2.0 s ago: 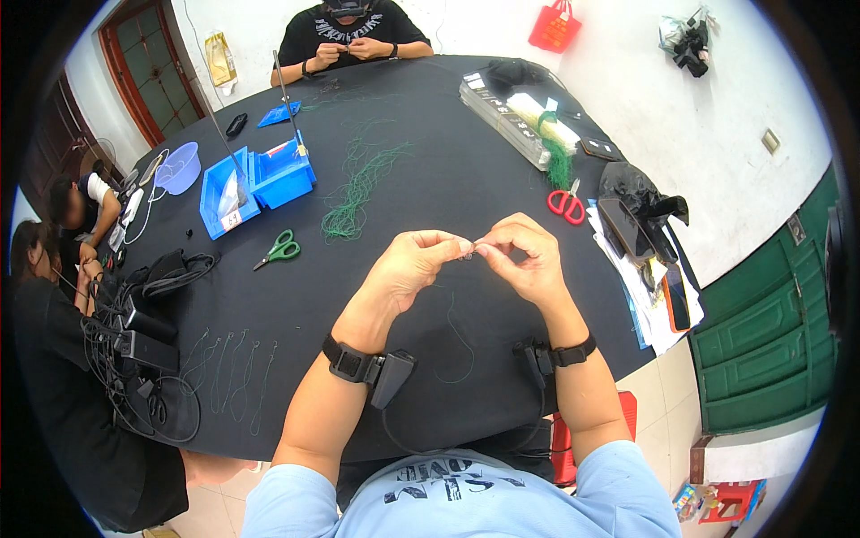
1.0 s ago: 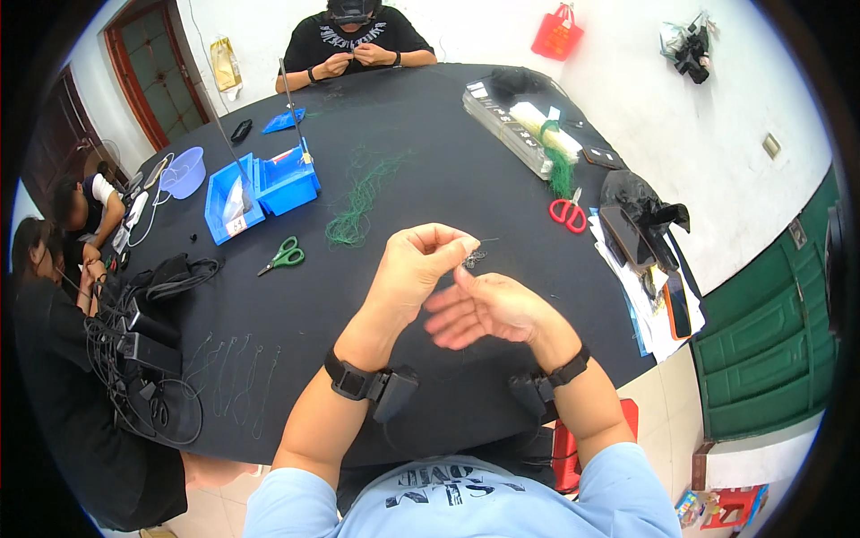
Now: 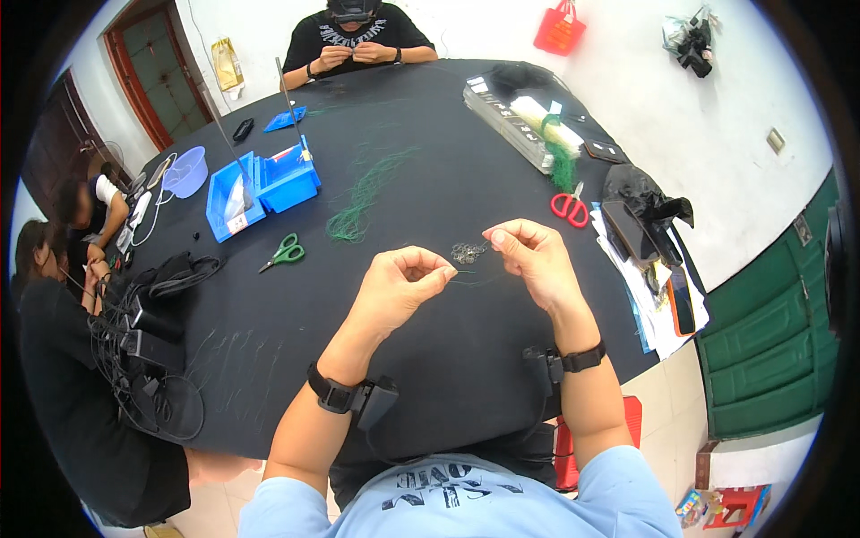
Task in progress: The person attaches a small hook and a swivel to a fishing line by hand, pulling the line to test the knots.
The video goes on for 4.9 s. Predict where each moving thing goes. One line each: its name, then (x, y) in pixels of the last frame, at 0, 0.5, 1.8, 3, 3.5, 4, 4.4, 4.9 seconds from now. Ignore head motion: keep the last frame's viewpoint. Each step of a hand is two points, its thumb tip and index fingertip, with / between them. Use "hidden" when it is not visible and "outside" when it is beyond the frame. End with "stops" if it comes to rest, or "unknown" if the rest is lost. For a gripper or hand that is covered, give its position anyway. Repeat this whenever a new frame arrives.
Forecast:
thin green fishing line: (477, 280) (471, 278) (458, 274) (463, 273) (452, 270) stops
small metal fishing hook: (457, 273) (470, 270) (457, 256) hidden hidden hidden hidden hidden
left hand: (450, 272)/(448, 272) (463, 272)/(463, 270) (448, 254)/(449, 257) (456, 273)/(454, 270) (448, 257)/(444, 257) stops
right hand: (496, 233)/(489, 237) (481, 241)/(480, 244) (473, 262)/(476, 256) (471, 264)/(473, 257) (461, 277)/(467, 270) (465, 280)/(466, 273) (465, 273)/(468, 266) (460, 281)/(462, 277)

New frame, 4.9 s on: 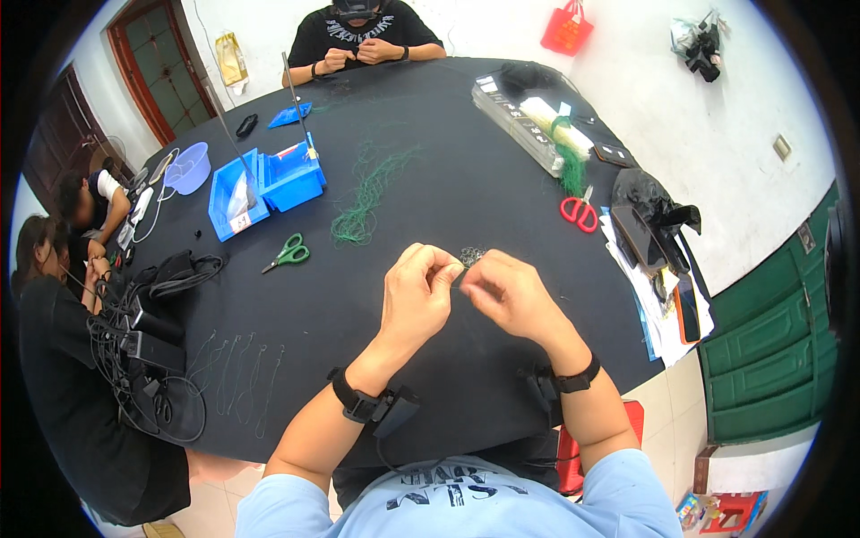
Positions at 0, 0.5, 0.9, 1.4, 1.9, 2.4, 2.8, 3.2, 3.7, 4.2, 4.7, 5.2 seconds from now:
thin green fishing line: (462, 277) (461, 281) (471, 271) (447, 264) (473, 263) (477, 268) (512, 244) (528, 242) (529, 241) (457, 279) (463, 281) (455, 298)
small metal fishing hook: hidden hidden hidden (423, 227) (473, 260) (477, 264) (465, 266) (457, 269) (456, 263) hidden hidden hidden
left hand: (453, 267)/(451, 265) (454, 267)/(451, 268) (459, 269)/(457, 269) (416, 225)/(423, 226) (470, 265)/(472, 265) (470, 264)/(474, 267) (460, 264)/(460, 265) (452, 270)/(449, 272) (449, 262)/(449, 265) (455, 261)/(455, 268) (459, 280)/(453, 285) (450, 263)/(448, 265)
right hand: (471, 287)/(473, 283) (467, 296)/(469, 290) (478, 268)/(482, 264) (466, 300)/(465, 306) (477, 263)/(481, 257) (482, 262)/(485, 261) (585, 207)/(572, 208) (632, 214)/(628, 221) (651, 226)/(644, 224) (468, 274)/(466, 260) (482, 274)/(479, 275) (475, 269)/(481, 259)

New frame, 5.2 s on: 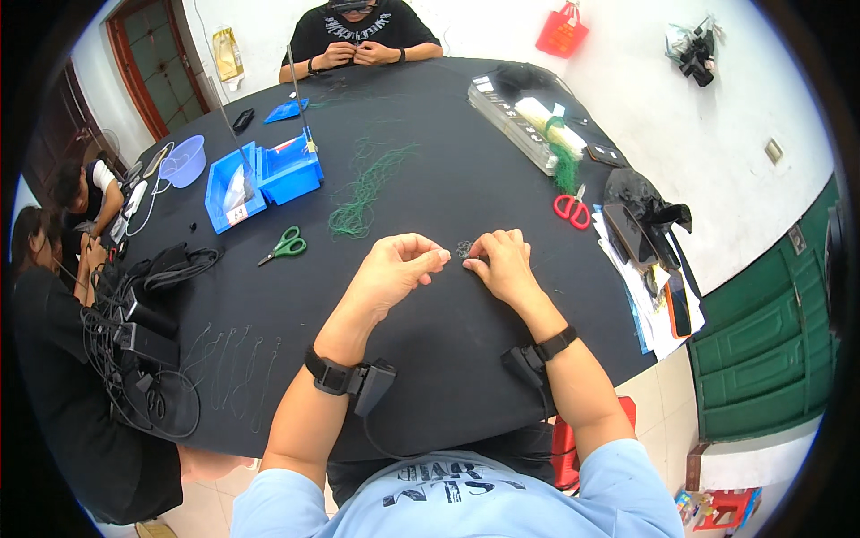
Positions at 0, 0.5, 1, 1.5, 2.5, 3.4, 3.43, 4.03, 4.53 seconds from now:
thin green fishing line: (453, 289) (456, 284) (457, 284) (450, 277) (456, 249) (471, 266) (471, 266) (468, 279) (464, 279)
small metal swivel: hidden hidden (481, 239) (488, 232) (456, 242) (472, 258) (472, 258) (467, 260) (465, 263)
left hand: (448, 254)/(445, 257) (453, 257)/(448, 261) (451, 256)/(447, 261) (446, 247)/(445, 252) (446, 243)/(456, 245) (460, 257)/(471, 257) (461, 257)/(470, 257) (464, 264)/(463, 269) (463, 263)/(464, 277)
right hand: (471, 263)/(476, 253) (482, 245)/(486, 240) (484, 238)/(489, 237) (496, 230)/(491, 223) (464, 256)/(465, 243) (471, 265)/(476, 242) (471, 265)/(475, 243) (468, 272)/(474, 250) (471, 264)/(475, 250)

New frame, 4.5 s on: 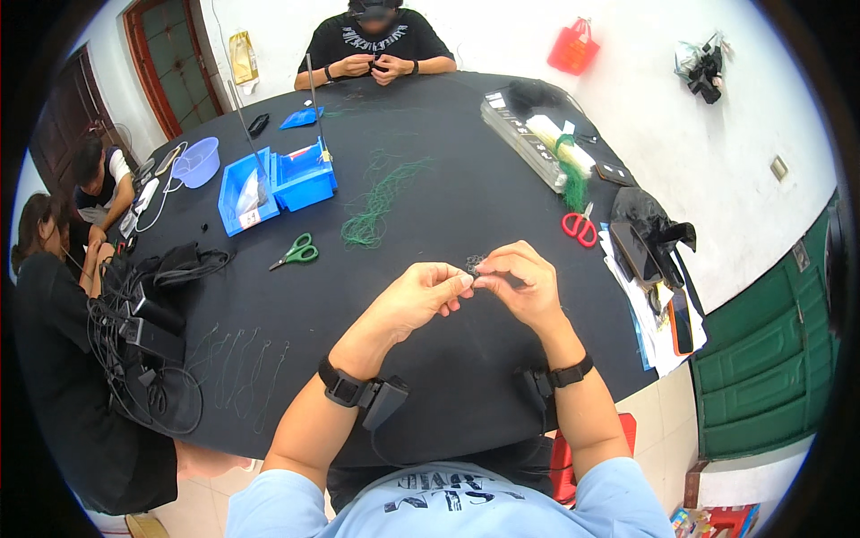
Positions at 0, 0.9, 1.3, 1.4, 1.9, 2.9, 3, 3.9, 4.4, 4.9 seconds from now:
thin green fishing line: (473, 292) (478, 315) (476, 315) (476, 315) (474, 309) (466, 290) (466, 290) (470, 285) (473, 284) (481, 282)
left hand: (472, 277)/(472, 290) (474, 292)/(476, 302) (470, 281)/(475, 290) (468, 279)/(473, 284) (470, 285)/(472, 287) (464, 291)/(458, 289) (464, 291)/(458, 289) (465, 270)/(463, 267) (467, 277)/(466, 275) (468, 269)/(474, 265)
right hand: (480, 278)/(484, 264) (484, 292)/(487, 287) (478, 285)/(485, 278) (478, 283)/(486, 276) (477, 282)/(484, 278) (474, 286)/(477, 285) (474, 286)/(477, 285) (476, 274)/(478, 277) (480, 266)/(484, 269) (489, 255)/(483, 257)

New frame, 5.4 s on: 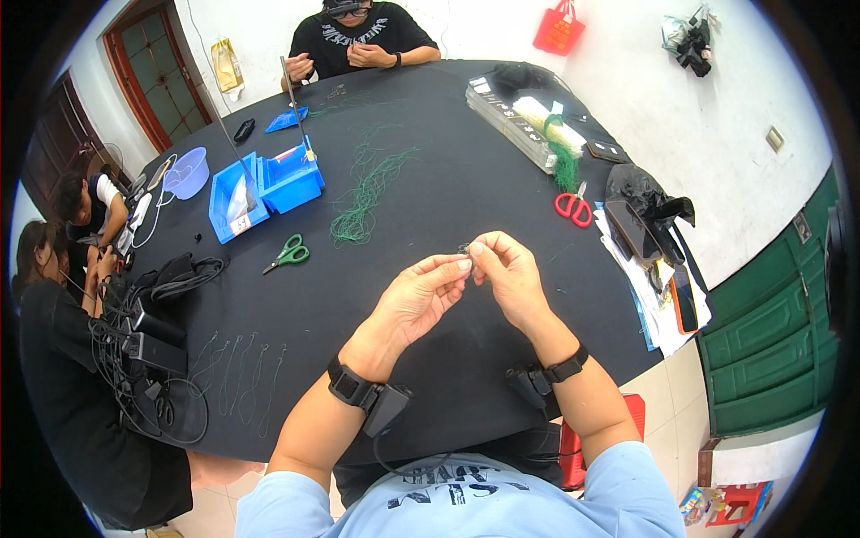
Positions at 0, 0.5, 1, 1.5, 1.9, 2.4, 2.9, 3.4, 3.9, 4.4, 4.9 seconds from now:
thin green fishing line: (470, 278) (469, 289) (467, 280) (468, 271) (468, 271) (461, 264) (500, 252) (482, 286) (467, 314) (469, 321) (472, 324)
small metal swivel: (469, 254) (468, 256) (466, 255) (467, 257) (468, 257) (458, 258) (454, 258) (455, 274) (470, 288) (472, 286) (476, 300)
left hand: (460, 263)/(463, 259) (458, 260)/(462, 261) (460, 260)/(462, 263) (460, 258)/(460, 259) (462, 260)/(461, 261) (453, 256)/(455, 257) (441, 254)/(443, 253) (444, 276)/(442, 274) (459, 286)/(457, 286) (463, 290)/(462, 290) (467, 295)/(464, 295)
right hand: (475, 246)/(469, 250) (472, 252)/(469, 254) (471, 254)/(471, 254) (473, 250)/(473, 252) (472, 252)/(472, 254) (462, 255)/(440, 285) (553, 210)/(539, 205) (506, 237)/(496, 243) (491, 271)/(497, 292) (485, 282)/(494, 300) (484, 290)/(496, 304)

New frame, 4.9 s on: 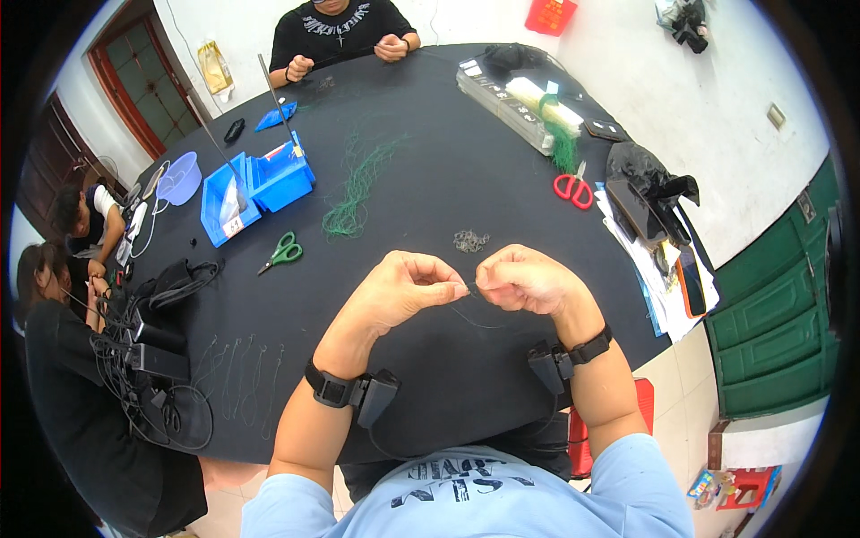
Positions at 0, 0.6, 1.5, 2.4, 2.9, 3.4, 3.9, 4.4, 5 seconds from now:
thin green fishing line: (470, 317) (447, 257) (440, 260) (455, 257) (462, 266) (444, 260) (453, 253) (456, 255) (447, 267)
small metal swivel: (473, 292) (444, 244) (439, 246) (455, 252) (450, 247) (445, 243) (453, 243) hidden hidden
left hand: (463, 287)/(460, 287) (433, 246)/(437, 242) (433, 247)/(433, 245) (445, 254)/(445, 252) (459, 273)/(455, 263) (435, 249)/(436, 248) (442, 248)/(441, 247) (448, 253)/(445, 248) (441, 255)/(438, 252)
right hand: (481, 280)/(494, 295) (463, 252)/(454, 252) (449, 271)/(454, 268) (459, 257)/(465, 259) (465, 258)/(469, 253) (453, 271)/(457, 266) (467, 257)/(470, 251) (467, 257)/(470, 252) (456, 275)/(460, 272)

